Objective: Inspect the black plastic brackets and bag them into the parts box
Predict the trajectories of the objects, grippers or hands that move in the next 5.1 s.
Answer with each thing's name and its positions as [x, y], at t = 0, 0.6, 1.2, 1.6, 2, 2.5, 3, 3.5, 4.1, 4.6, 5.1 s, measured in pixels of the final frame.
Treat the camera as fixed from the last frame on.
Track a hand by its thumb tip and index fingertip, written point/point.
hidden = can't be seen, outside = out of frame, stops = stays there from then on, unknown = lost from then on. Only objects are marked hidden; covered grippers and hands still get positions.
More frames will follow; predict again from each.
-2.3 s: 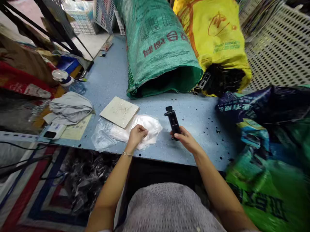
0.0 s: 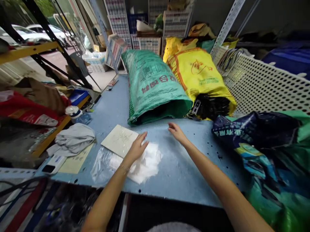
bunch of black plastic brackets: hidden hidden [167, 119] [179, 123] [178, 135] stops
black plastic bracket: hidden hidden hidden hidden [182, 154] [174, 166] [173, 166] [182, 171] [190, 164] [170, 173] [178, 177]

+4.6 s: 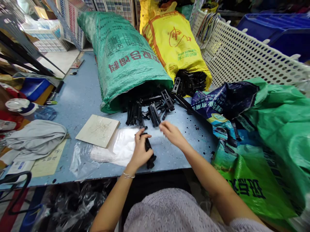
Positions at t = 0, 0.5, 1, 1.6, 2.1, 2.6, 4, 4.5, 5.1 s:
black plastic bracket: [148, 151] [170, 149] stops
black plastic bracket: hidden [148, 133] [142, 135] [137, 141] [146, 145] [146, 154] [162, 157] stops
black plastic bracket: hidden hidden hidden hidden hidden hidden [140, 137] [153, 151] [154, 159]
black plastic bracket: hidden hidden hidden hidden hidden hidden hidden [163, 117] [147, 144]
left hand: [154, 148]/[154, 137] [146, 130]/[149, 125] [149, 139]/[141, 126] [116, 122]/[147, 121] [148, 129]/[152, 123] [149, 148]/[146, 135] [140, 135]/[137, 125] [151, 137]/[146, 128] [153, 145]/[142, 128]
right hand: [155, 131]/[158, 132] [158, 132]/[155, 139] [150, 129]/[154, 136] [149, 149]/[154, 156] [151, 158]/[156, 163] [154, 133]/[154, 140] [149, 150]/[153, 157] [163, 122]/[165, 115] [154, 127]/[156, 135]

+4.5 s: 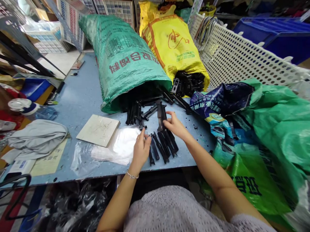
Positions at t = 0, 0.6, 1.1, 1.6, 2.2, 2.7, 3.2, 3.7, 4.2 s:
black plastic bracket: [152, 150] [167, 140] stops
black plastic bracket: [162, 117] [148, 139] [149, 143] [141, 139] [134, 147] [157, 144] stops
black plastic bracket: hidden hidden hidden hidden hidden [144, 130] [144, 145] [137, 154] [153, 166]
left hand: [150, 136]/[146, 128] [153, 143]/[142, 127] [117, 134]/[151, 131] [145, 144]/[131, 130] [140, 148]/[127, 138] [149, 140]/[142, 126] [146, 137]/[146, 135] [140, 147]/[140, 146] [151, 148]/[157, 155]
right hand: [163, 122]/[164, 115] [153, 126]/[156, 135] [153, 133]/[155, 143] [150, 140]/[151, 142] [146, 125]/[144, 126] [152, 130]/[148, 130] [146, 131]/[150, 133] [153, 157]/[153, 156] [165, 155]/[157, 149]

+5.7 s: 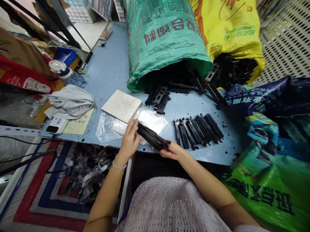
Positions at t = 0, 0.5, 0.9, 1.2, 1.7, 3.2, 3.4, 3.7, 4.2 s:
black plastic bracket: [192, 131] [192, 131] [192, 131] [192, 131] [192, 131] [190, 133] [185, 133] [177, 129] [158, 119]
black plastic bracket: [181, 133] [181, 133] [177, 136] [174, 129] [157, 121] hidden hidden hidden hidden
black plastic bracket: [153, 137] [103, 173] hidden hidden hidden hidden hidden hidden hidden
small clear plastic bag: [144, 127] [105, 169] hidden hidden hidden hidden hidden hidden hidden
small clear plastic bag: hidden hidden hidden [152, 123] [147, 130] hidden hidden hidden hidden
left hand: [139, 134]/[140, 121] [105, 180]/[108, 170] [104, 160]/[101, 165] [158, 130]/[156, 131] [147, 129]/[142, 128] [98, 177]/[98, 177] [98, 171]/[94, 175] [145, 132]/[146, 131] [146, 126]/[142, 126]
right hand: [157, 142]/[158, 148] [169, 146]/[168, 142] [183, 142]/[183, 138] [177, 137]/[174, 132] [158, 129]/[158, 127] [198, 137]/[199, 131] [193, 140]/[193, 132] [181, 137]/[180, 132] [161, 127]/[159, 125]

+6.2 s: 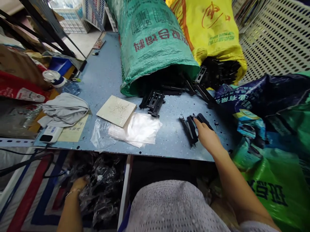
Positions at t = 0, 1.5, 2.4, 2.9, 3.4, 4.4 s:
black plastic bracket: [204, 124] [204, 124] [204, 124] [204, 124] [189, 129] [155, 126]
black plastic bracket: [190, 130] [161, 135] [145, 134] [133, 153] hidden hidden
small clear plastic bag: hidden [143, 129] [137, 130] [131, 144] hidden hidden
right hand: [201, 132]/[194, 120] [170, 143]/[168, 136] [154, 144]/[153, 139] [147, 162]/[143, 148] [190, 130]/[181, 127] [156, 133]/[155, 131]

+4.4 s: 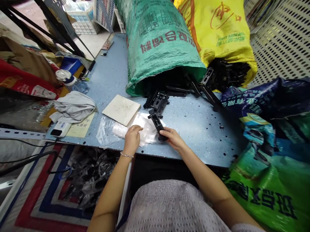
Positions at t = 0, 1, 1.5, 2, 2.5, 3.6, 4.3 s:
black plastic bracket: [158, 126] [116, 169] hidden hidden hidden hidden hidden
black plastic bracket: hidden hidden [168, 106] [165, 116] [161, 132] [179, 136] [179, 136]
black plastic bracket: hidden hidden [157, 100] [157, 100] [157, 100] [162, 123] [162, 125]
small clear plastic bag: [147, 130] [120, 165] hidden hidden hidden hidden hidden
left hand: [139, 132]/[144, 129] [114, 173]/[115, 160] unknown
right hand: [158, 132]/[157, 130] [155, 151]/[147, 145] [169, 110]/[168, 108] [167, 138]/[164, 128] [168, 129]/[168, 132] [176, 118]/[173, 118] [170, 121]/[170, 123]

